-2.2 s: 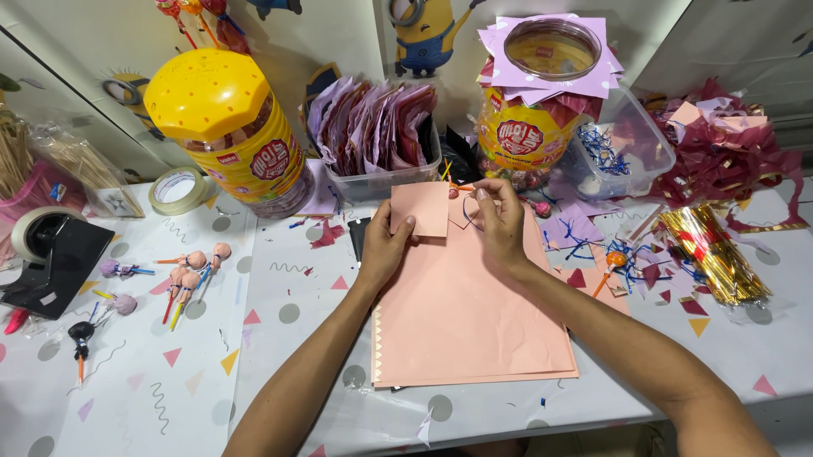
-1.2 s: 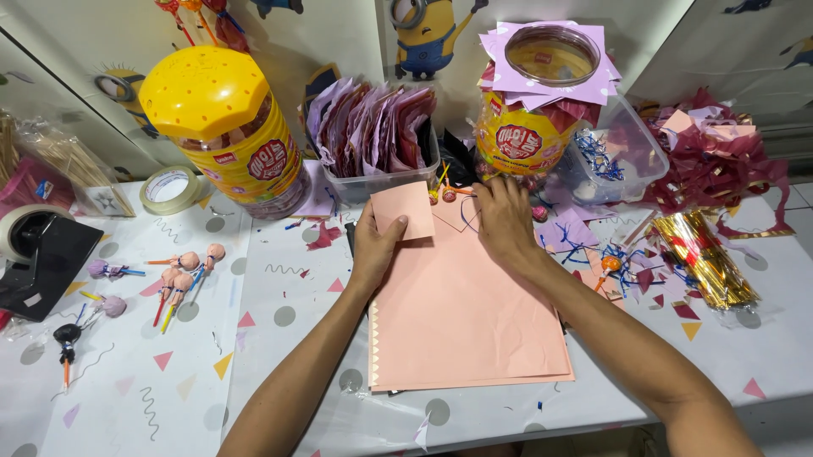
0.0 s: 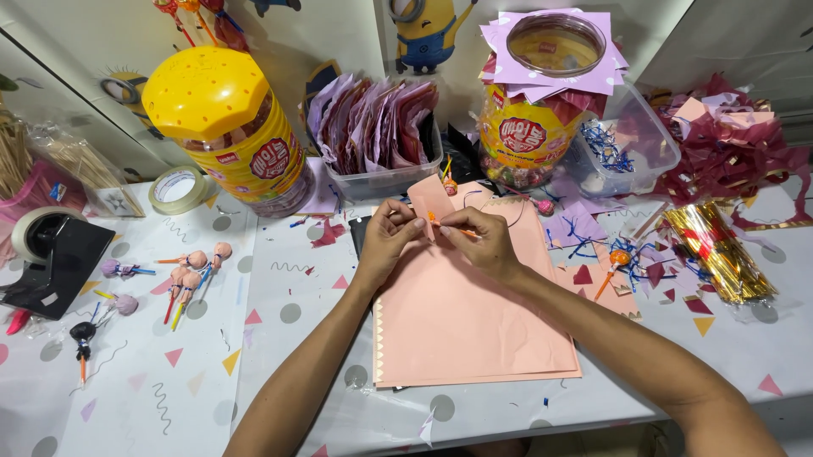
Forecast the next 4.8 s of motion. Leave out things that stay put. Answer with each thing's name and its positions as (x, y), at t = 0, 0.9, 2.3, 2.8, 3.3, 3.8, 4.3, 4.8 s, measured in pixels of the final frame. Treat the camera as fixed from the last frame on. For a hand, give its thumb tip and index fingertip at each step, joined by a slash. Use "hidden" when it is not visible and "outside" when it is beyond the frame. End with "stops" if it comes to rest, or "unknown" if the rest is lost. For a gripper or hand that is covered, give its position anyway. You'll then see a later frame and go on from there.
small pink paper square: (429, 202) (432, 223) (411, 221) (425, 251) (429, 247) (413, 213) (421, 226) (431, 225)
orange lollipop: (433, 217) hidden (431, 210) (436, 211) (437, 212) (444, 198) (432, 219) hidden
left hand: (422, 222)/(413, 215) (425, 223)/(423, 200) (422, 229)/(411, 193) (400, 222)/(400, 183) (416, 220)/(416, 197) (417, 216)/(412, 214) (403, 208)/(417, 208) (423, 220)/(421, 197)
right hand: (443, 229)/(442, 223) (448, 225)/(448, 224) (444, 222)/(443, 217) (455, 217)/(450, 216) (442, 228)/(450, 218) (457, 212)/(456, 206) (446, 224)/(444, 224) (445, 224)/(443, 222)

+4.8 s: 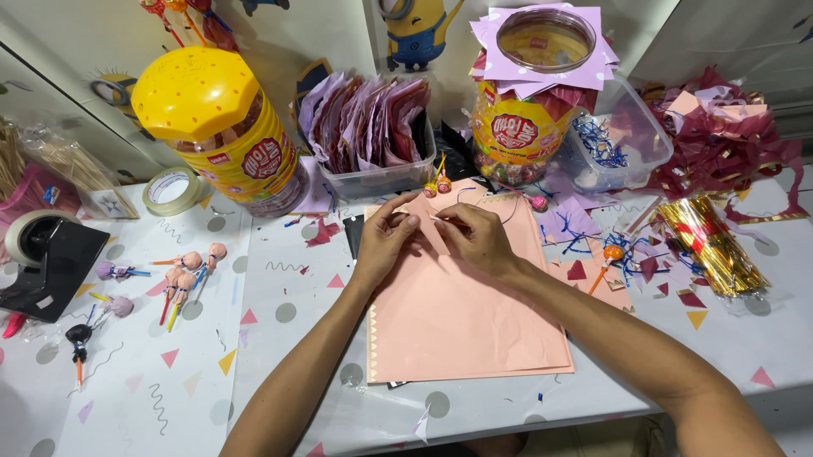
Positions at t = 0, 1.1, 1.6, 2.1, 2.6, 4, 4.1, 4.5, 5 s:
small pink paper square: (426, 222) (421, 223) (419, 218) (423, 220) (424, 223) (435, 219) (436, 224) (428, 229) (433, 245)
left hand: (417, 217)/(415, 194) (429, 233)/(410, 196) (430, 235)/(412, 191) (428, 231)/(413, 190) (425, 229)/(409, 189) (429, 231)/(429, 204) (432, 237)/(434, 215) (430, 250)/(436, 201) (456, 237)/(437, 258)
right hand: (439, 221)/(437, 219) (437, 230)/(433, 226) (435, 231)/(431, 219) (437, 227)/(433, 225) (436, 227)/(440, 213) (442, 224)/(439, 224) (443, 224)/(437, 224) (429, 240)/(423, 239) (420, 254)/(427, 254)

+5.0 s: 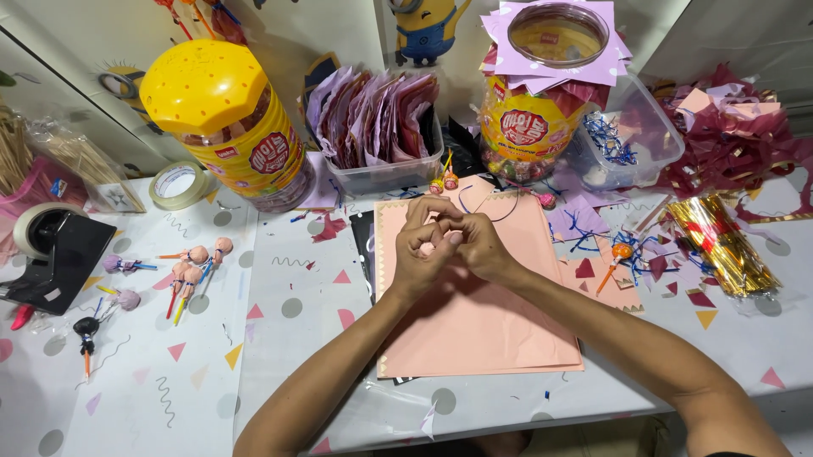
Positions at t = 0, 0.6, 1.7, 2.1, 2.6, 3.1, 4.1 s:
small pink paper square: (438, 241) (431, 240) (446, 225) (445, 220) (444, 220) (441, 213) (445, 221)
left hand: (462, 233)/(443, 255) (466, 228)/(450, 244) (451, 231)/(448, 213) (447, 226)/(442, 221) (444, 223)/(439, 217) (439, 221)/(436, 216) (439, 230)/(437, 230)
right hand: (425, 250)/(432, 250) (433, 242)/(442, 240) (447, 219)/(448, 213) (445, 217)/(447, 211) (444, 214)/(441, 212) (440, 220)/(437, 212) (443, 216)/(460, 230)

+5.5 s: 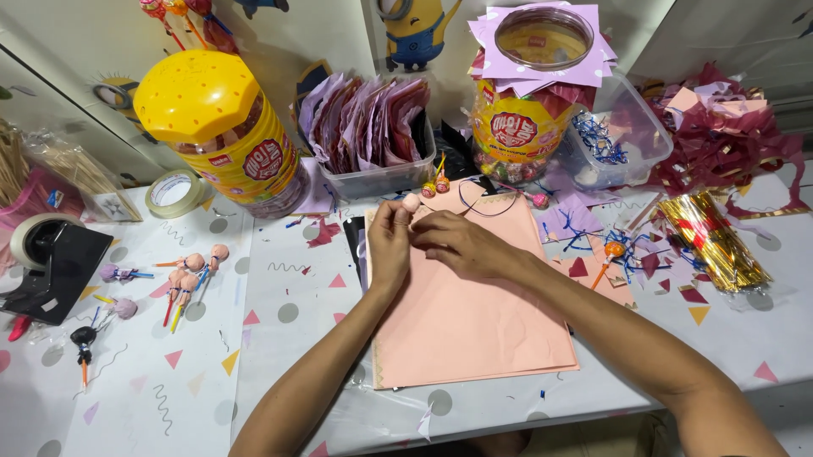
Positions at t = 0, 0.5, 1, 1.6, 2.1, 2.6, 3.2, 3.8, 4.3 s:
small pink paper square: (410, 203) (408, 204) (403, 200) (408, 203) (416, 207) (419, 209) (445, 230) (438, 215) (433, 209)
orange lollipop: (410, 203) (408, 204) (403, 200) (408, 203) (416, 207) (419, 209) (445, 230) (438, 215) (433, 209)
blue twist tie: hidden hidden hidden hidden hidden (619, 76) (440, 207) (423, 213) (424, 221)
left hand: (402, 205)/(410, 213) (400, 205)/(412, 217) (394, 202)/(407, 214) (399, 203)/(411, 216) (407, 208)/(414, 220) (412, 209)/(421, 218) (436, 225)/(440, 230) (427, 214)/(429, 211) (424, 211)/(426, 211)
right hand: (421, 251)/(414, 245) (491, 182)/(486, 180) (610, 121)/(609, 120) (609, 138)/(601, 125) (620, 98)/(638, 84) (628, 90)/(633, 86) (456, 181)/(463, 173) (438, 212)/(446, 199) (424, 220)/(425, 223)

